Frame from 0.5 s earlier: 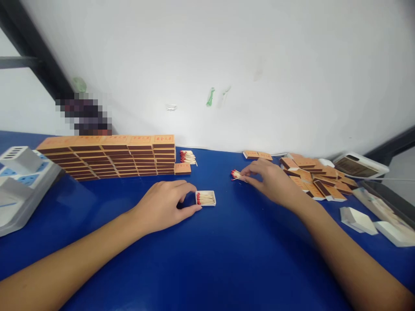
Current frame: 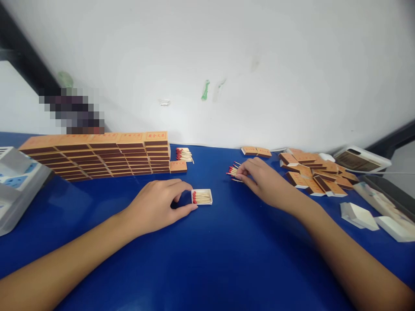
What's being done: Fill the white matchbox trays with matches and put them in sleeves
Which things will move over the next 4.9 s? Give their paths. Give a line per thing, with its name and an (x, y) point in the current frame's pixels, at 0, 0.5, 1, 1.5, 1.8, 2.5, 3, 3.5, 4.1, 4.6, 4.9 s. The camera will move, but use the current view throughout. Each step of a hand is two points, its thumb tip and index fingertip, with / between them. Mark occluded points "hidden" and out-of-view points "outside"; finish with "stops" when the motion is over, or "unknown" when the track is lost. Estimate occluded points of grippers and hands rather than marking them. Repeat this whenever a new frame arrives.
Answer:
red-tipped wooden match: (233, 175) (205, 200) (204, 200) hidden hidden hidden hidden hidden hidden hidden hidden
red-tipped wooden match: (237, 181) (237, 181) (237, 182) (236, 183) (233, 183) (204, 203) hidden hidden hidden hidden hidden
red-tipped wooden match: hidden hidden hidden hidden hidden (236, 180) (236, 180) (230, 183) (232, 182) (229, 182) (209, 193)
left hand: (193, 205)/(192, 195) (196, 209)/(196, 198) (195, 208)/(195, 198) (195, 207)/(194, 197) (195, 208)/(194, 197) (199, 212)/(197, 203) (196, 209)/(196, 199) stops
right hand: (237, 175)/(239, 180) (209, 196)/(210, 200) (211, 197)/(209, 199) (241, 180)/(245, 184) (233, 182)/(238, 189) (205, 205)/(206, 207) (241, 179)/(244, 183) (235, 181)/(240, 186) (240, 181)/(245, 186) (236, 181)/(239, 186) (218, 194)/(219, 197)

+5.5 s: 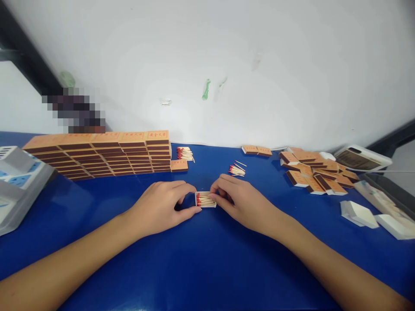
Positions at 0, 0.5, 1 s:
red-tipped wooden match: hidden (235, 174) (222, 181)
right hand: (213, 195)/(213, 198) (236, 175)/(239, 177) (223, 180)/(225, 185)

